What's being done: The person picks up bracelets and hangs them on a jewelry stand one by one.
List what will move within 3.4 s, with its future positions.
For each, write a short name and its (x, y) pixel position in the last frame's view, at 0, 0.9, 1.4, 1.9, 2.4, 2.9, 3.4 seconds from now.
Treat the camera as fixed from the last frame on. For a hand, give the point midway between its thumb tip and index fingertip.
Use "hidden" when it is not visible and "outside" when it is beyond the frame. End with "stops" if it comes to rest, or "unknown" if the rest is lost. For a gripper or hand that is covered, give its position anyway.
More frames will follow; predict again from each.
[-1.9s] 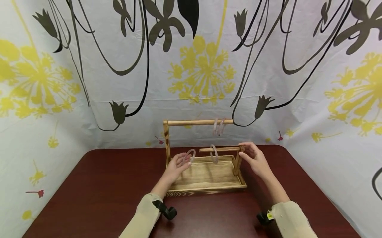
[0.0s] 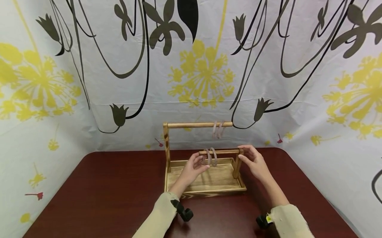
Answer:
left hand: (209, 159) (207, 158) (206, 158) (205, 158) (202, 157) (196, 155) (186, 151)

